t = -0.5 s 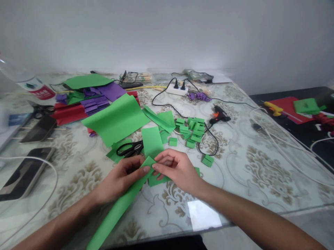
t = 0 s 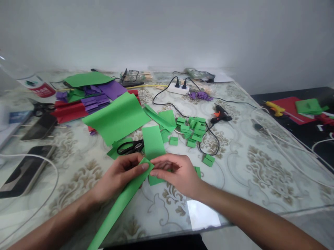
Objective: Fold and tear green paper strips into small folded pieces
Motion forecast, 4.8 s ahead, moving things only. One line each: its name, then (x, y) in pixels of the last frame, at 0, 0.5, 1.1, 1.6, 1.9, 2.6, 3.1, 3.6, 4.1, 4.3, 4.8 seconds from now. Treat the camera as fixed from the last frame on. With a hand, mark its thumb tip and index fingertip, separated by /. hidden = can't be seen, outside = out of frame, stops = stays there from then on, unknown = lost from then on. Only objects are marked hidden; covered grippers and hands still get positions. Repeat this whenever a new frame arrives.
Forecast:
long green paper strip: (125, 198) (125, 198) (125, 199) (126, 199) (125, 199) (126, 200) (127, 200) (127, 201) (129, 200) (129, 200) (133, 197)
left hand: (150, 164)/(141, 175) (150, 168)/(144, 176) (150, 169)/(144, 176) (151, 170)/(144, 177) (150, 171)/(144, 177) (151, 172)/(144, 178) (151, 173)/(145, 178) (151, 171)/(145, 176) (151, 168)/(146, 175) (151, 169)/(146, 176) (148, 161)/(144, 174)
right hand: (149, 174)/(149, 164) (150, 172)/(149, 165) (149, 176)/(149, 168) (149, 176)/(148, 168) (148, 176)/(149, 168) (149, 177)/(150, 170) (148, 177)/(150, 171) (148, 177)/(150, 167) (150, 169)/(154, 171) (149, 169)/(154, 172) (152, 166)/(154, 171)

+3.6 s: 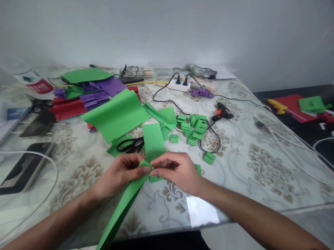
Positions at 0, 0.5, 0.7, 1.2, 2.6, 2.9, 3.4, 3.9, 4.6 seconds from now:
long green paper strip: (127, 198) (129, 197) (129, 197) (133, 194) (145, 139) (151, 165) (169, 180) (170, 193) (170, 193)
left hand: (152, 169)/(145, 173) (152, 166)/(146, 173) (152, 166)/(146, 173) (148, 158)/(144, 171) (124, 140)/(122, 145) (131, 150)/(128, 155) (149, 162)/(140, 170) (156, 172)/(148, 181) (155, 171)/(149, 179)
right hand: (148, 174)/(151, 164) (150, 167)/(154, 168) (150, 166)/(154, 170) (153, 164)/(155, 168) (175, 131)/(177, 137) (163, 151)/(160, 155) (149, 164)/(163, 170) (149, 164)/(156, 170) (150, 163)/(157, 170)

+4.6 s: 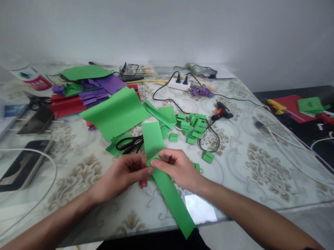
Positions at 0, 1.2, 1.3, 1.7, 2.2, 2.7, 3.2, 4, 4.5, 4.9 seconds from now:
left hand: (154, 170)/(148, 177) (154, 166)/(149, 175) (154, 166)/(149, 175) (154, 166)/(149, 175) (154, 165)/(149, 174) (154, 166)/(149, 175) (155, 166)/(148, 177) (149, 171)/(154, 160) stops

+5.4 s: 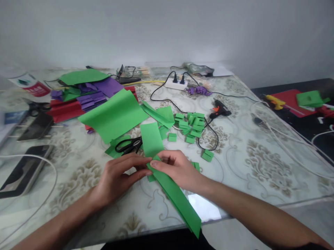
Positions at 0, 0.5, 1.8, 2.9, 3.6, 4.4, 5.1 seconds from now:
left hand: (150, 172)/(151, 162) (151, 172)/(152, 163) (151, 172)/(153, 163) (151, 172)/(153, 163) (148, 166)/(145, 173) (144, 161)/(140, 172) (148, 160)/(145, 170)
right hand: (148, 162)/(156, 171) (148, 163)/(157, 171) (146, 163)/(157, 172) (148, 163)/(157, 172) (147, 163)/(163, 171) (150, 158)/(153, 171) (147, 166)/(154, 181)

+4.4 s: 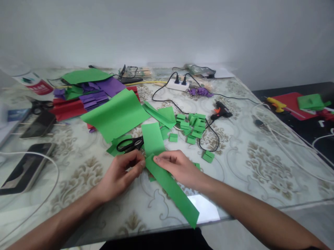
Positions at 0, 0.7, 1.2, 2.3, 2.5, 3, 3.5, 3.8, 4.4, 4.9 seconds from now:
long green paper strip: (171, 187) (169, 188) (164, 181) (155, 169) (155, 167) (146, 158) (134, 150) (121, 141) (142, 159) (141, 161)
left hand: (145, 161)/(141, 171) (149, 160)/(146, 169) (148, 155)/(146, 163) (135, 143)/(133, 148) (148, 156)/(141, 168) (138, 149)/(135, 162) (136, 149)/(130, 161) (124, 138)/(118, 147) (148, 160)/(143, 168) (139, 151)/(138, 151)
right hand: (151, 158)/(154, 171) (148, 166)/(155, 180) (147, 167)/(150, 179) (150, 162)/(151, 171) (151, 161)/(150, 169) (152, 159)/(152, 170) (153, 157)/(155, 167) (159, 151)/(160, 158) (149, 163)/(163, 175) (150, 164)/(165, 176)

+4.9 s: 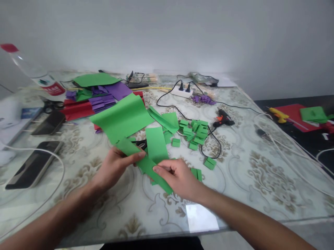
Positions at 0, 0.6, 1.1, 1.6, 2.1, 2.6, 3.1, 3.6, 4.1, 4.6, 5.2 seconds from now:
long green paper strip: (145, 163) (159, 192) (142, 167) (133, 154) (163, 185) (161, 184) (148, 168) (167, 186) (146, 166) (133, 151) (149, 164)
left hand: (143, 154)/(141, 154) (150, 160)/(146, 163) (130, 141)/(126, 143) (118, 130)/(114, 134) (149, 157)/(146, 160) (149, 157)/(146, 161) (133, 143)/(130, 146) (153, 163)/(152, 165) (131, 144)/(128, 147) (112, 132)/(107, 136) (136, 145)/(134, 148)
right hand: (153, 167)/(167, 180) (151, 170)/(165, 180) (153, 172)/(160, 184) (163, 173)/(170, 181) (155, 171)/(158, 165) (156, 171)/(159, 165) (156, 170)/(157, 161) (155, 171)/(157, 161) (156, 171)/(159, 161) (166, 167)/(165, 158) (155, 165)/(158, 166)

